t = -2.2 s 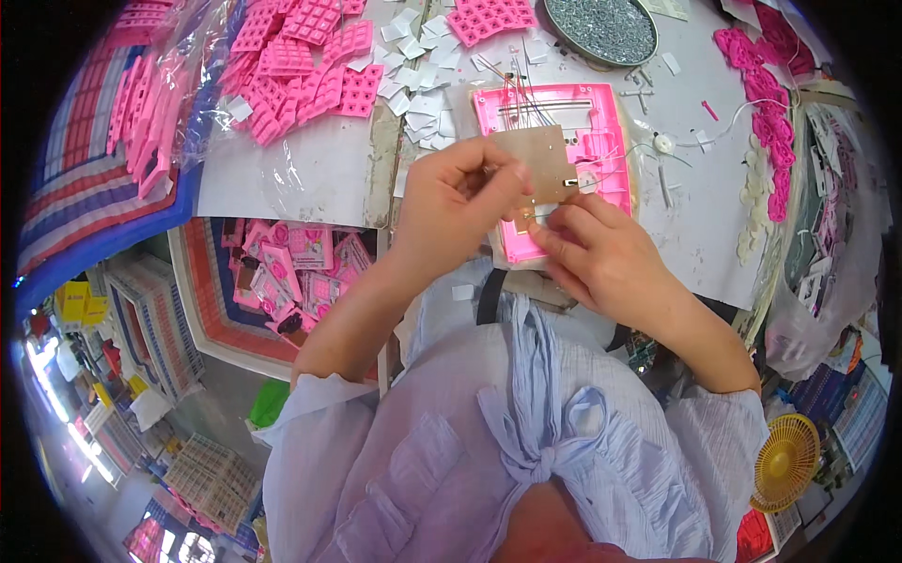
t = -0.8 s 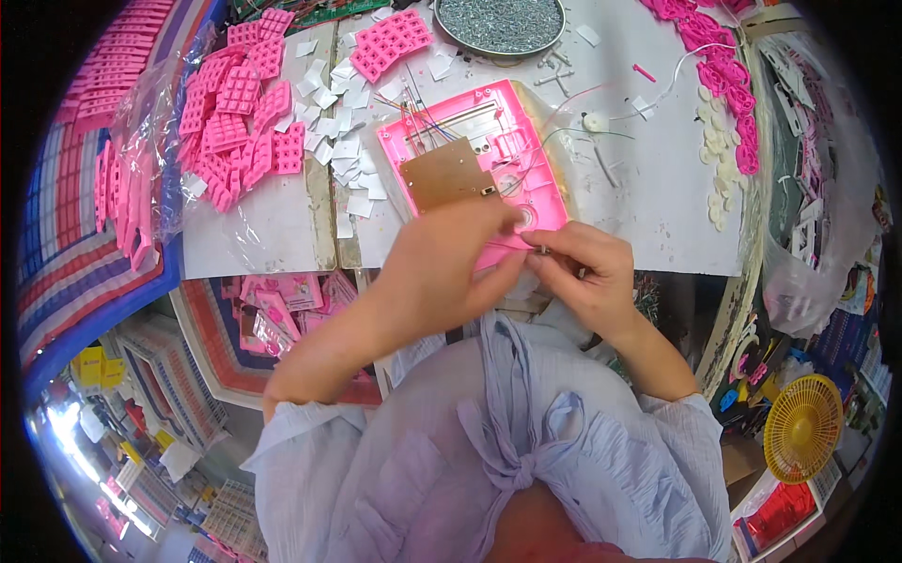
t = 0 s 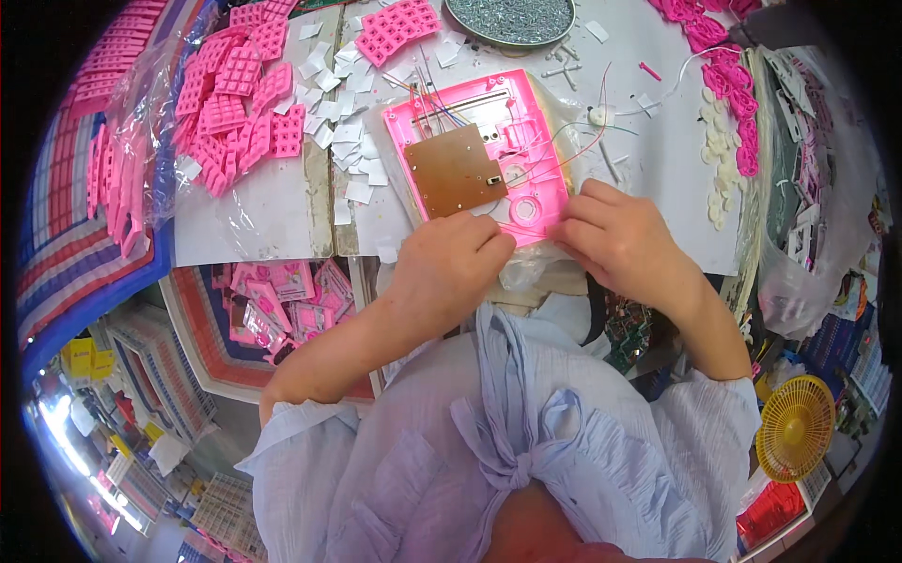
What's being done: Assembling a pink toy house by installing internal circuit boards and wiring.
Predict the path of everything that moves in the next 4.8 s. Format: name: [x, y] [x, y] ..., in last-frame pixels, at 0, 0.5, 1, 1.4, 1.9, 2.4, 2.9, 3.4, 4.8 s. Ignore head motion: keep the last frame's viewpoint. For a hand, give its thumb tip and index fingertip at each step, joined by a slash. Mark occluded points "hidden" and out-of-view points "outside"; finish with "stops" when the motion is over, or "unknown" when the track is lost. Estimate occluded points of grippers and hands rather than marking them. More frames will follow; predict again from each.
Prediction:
left hand: [498, 261]/[502, 248] [491, 264]/[544, 237] [493, 258]/[532, 231] [443, 112]/[415, 87] [454, 105]/[452, 83] [458, 143]/[472, 130] [442, 163]/[446, 153] [469, 121]/[460, 115] [480, 116]/[463, 112]
right hand: [568, 244]/[563, 231] [573, 260]/[555, 232] [460, 110]/[478, 98] [484, 103]/[484, 98] [496, 187]/[456, 178] [483, 78]/[460, 63] [464, 65]/[453, 54] [513, 159]/[514, 149] [531, 154]/[515, 145]

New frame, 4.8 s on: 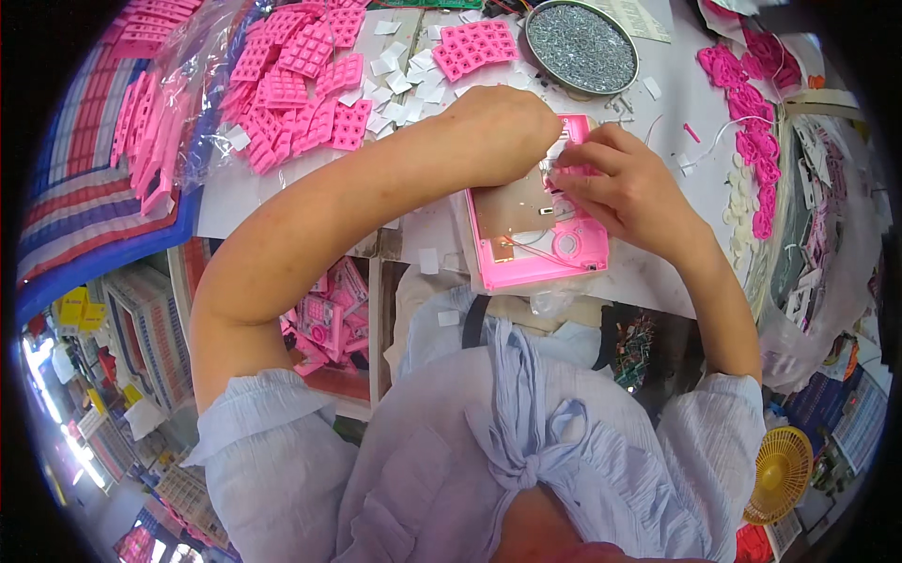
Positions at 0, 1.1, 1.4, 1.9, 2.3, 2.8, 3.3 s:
left hand: [535, 150]/[518, 142] [531, 135]/[527, 127] [415, 13]/[403, 9] [455, 12]/[431, 12] [503, 126]/[492, 117] [509, 135]/[502, 128] [493, 142]/[495, 135]
right hand: [577, 195]/[566, 185] [558, 198]/[547, 163] [588, 200]/[573, 162] [631, 204]/[622, 182] [563, 139]/[562, 114] [540, 134]/[528, 114] outside

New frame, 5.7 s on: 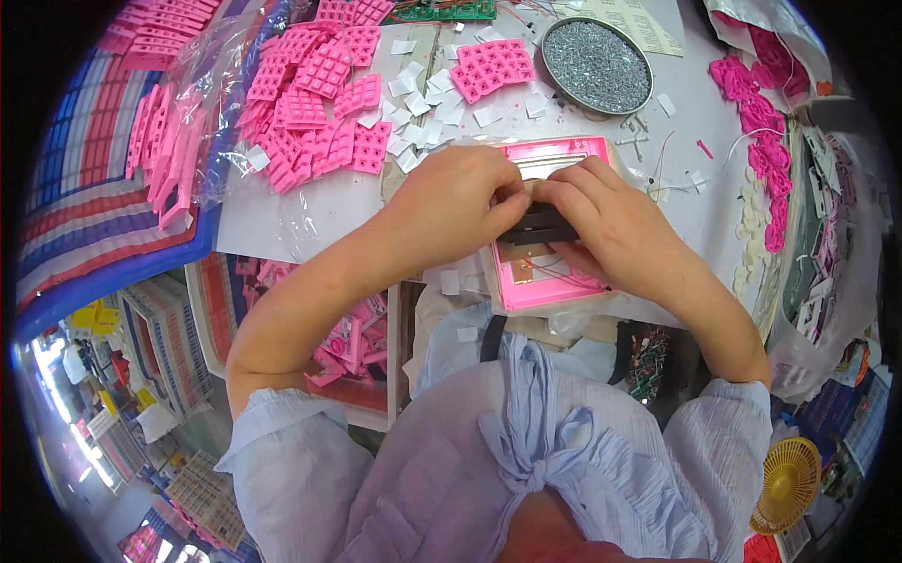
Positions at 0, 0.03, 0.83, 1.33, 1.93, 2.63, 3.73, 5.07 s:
right hand: [563, 242]/[542, 197] [563, 241]/[540, 196] [560, 244]/[540, 197] [561, 242]/[541, 198] [560, 241]/[539, 203] [560, 239]/[543, 204] [555, 243]/[540, 198] [576, 244]/[561, 188]

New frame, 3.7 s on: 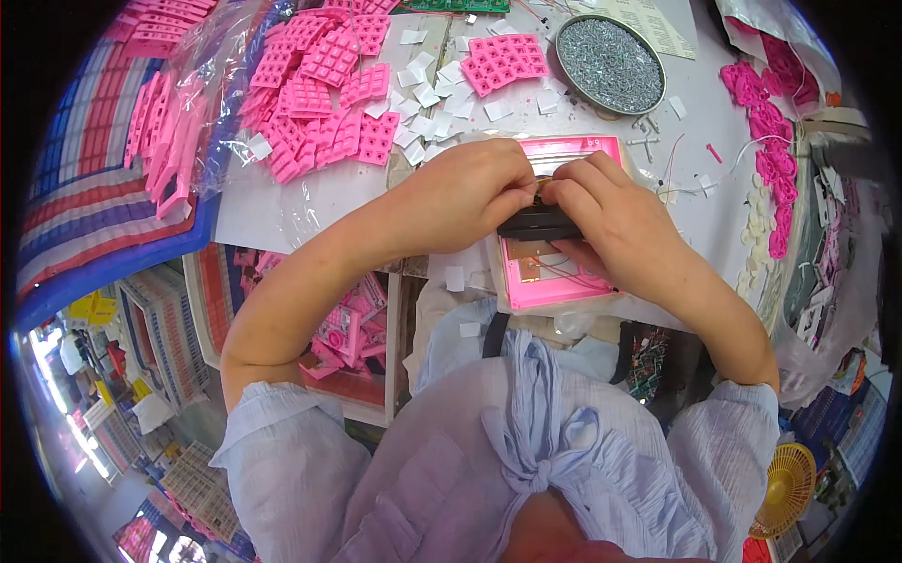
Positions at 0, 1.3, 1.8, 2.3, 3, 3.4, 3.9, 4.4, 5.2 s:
black plastic slot mechanism: [543, 222] [545, 224] [540, 213] [540, 213] [556, 207] [554, 218] [548, 219] [549, 175] [555, 161]
dark gray electric screwdriver: hidden hidden [805, 116] [810, 244] [771, 265] [745, 246] [739, 273] hidden hidden
left hand: [524, 197]/[515, 190] [535, 192]/[525, 181] [608, 57]/[589, 49] [553, 222]/[562, 209] [535, 241]/[531, 195] [533, 245]/[529, 204] [538, 244]/[531, 206] [525, 191]/[511, 145] [534, 224]/[519, 156]
right hand: [565, 242]/[552, 196] [587, 244]/[575, 187] [814, 104]/[803, 59] [796, 260]/[794, 112] [671, 261]/[681, 163] [586, 229]/[603, 173] [549, 243]/[581, 201] [595, 200]/[577, 133] [594, 182]/[572, 150]

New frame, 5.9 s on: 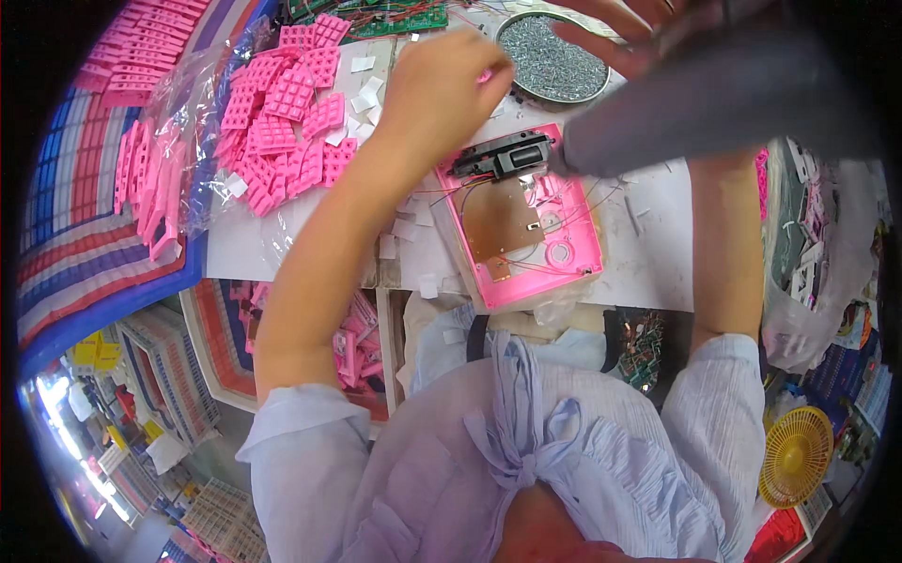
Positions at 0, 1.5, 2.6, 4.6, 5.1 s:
pink toy house panel with circuit board: [519, 220] [519, 220] [408, 265] hidden hidden
black plastic slot mechanism: [502, 156] [502, 156] [364, 223] hidden hidden
dark gray electric screwdriver: [712, 101] [771, 194] [769, 36] stops
left hand: [512, 80]/[499, 73] [535, 232]/[542, 218] [360, 250]/[349, 220] [162, 165]/[148, 168] [181, 192]/[176, 185]
right hand: [646, 63]/outside [660, 206]/[649, 116] [659, 41]/[673, 19] [685, 252]/[688, 236] [789, 193]/[794, 189]

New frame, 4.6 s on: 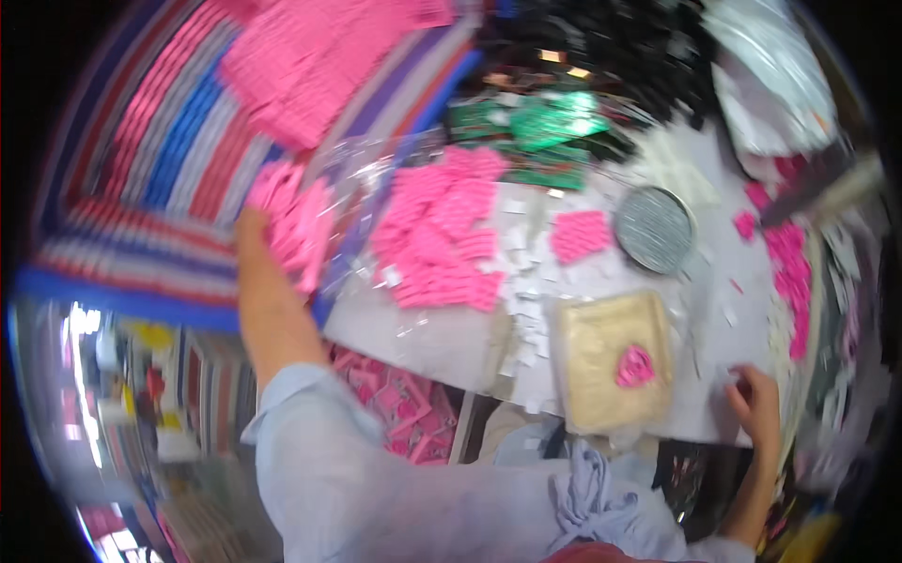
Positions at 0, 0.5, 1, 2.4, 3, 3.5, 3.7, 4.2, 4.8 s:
pink toy house panel with cutouts: hidden [366, 219] [586, 339] [604, 304] [560, 283] [572, 316] [605, 340] stops
printed cartoon face card: hidden hidden hidden [665, 317] [584, 375] [570, 366] [587, 369] [557, 358] [571, 375]
left hand: [269, 215]/[254, 211] [339, 275]/[333, 265] [558, 344]/[550, 289] [491, 280]/[628, 260] [537, 344]/[573, 314] [493, 361]/[551, 322] [542, 354]/[543, 316] [561, 389]/[447, 295] [568, 375]/[475, 282]
right hand: [732, 388]/[736, 374] [824, 315]/[829, 309] [850, 304]/[860, 302] [611, 412]/[655, 335] [630, 358]/[634, 322] [639, 346]/[647, 333] [648, 362]/[629, 312] [651, 350]/[630, 319] [650, 337]/[626, 315]

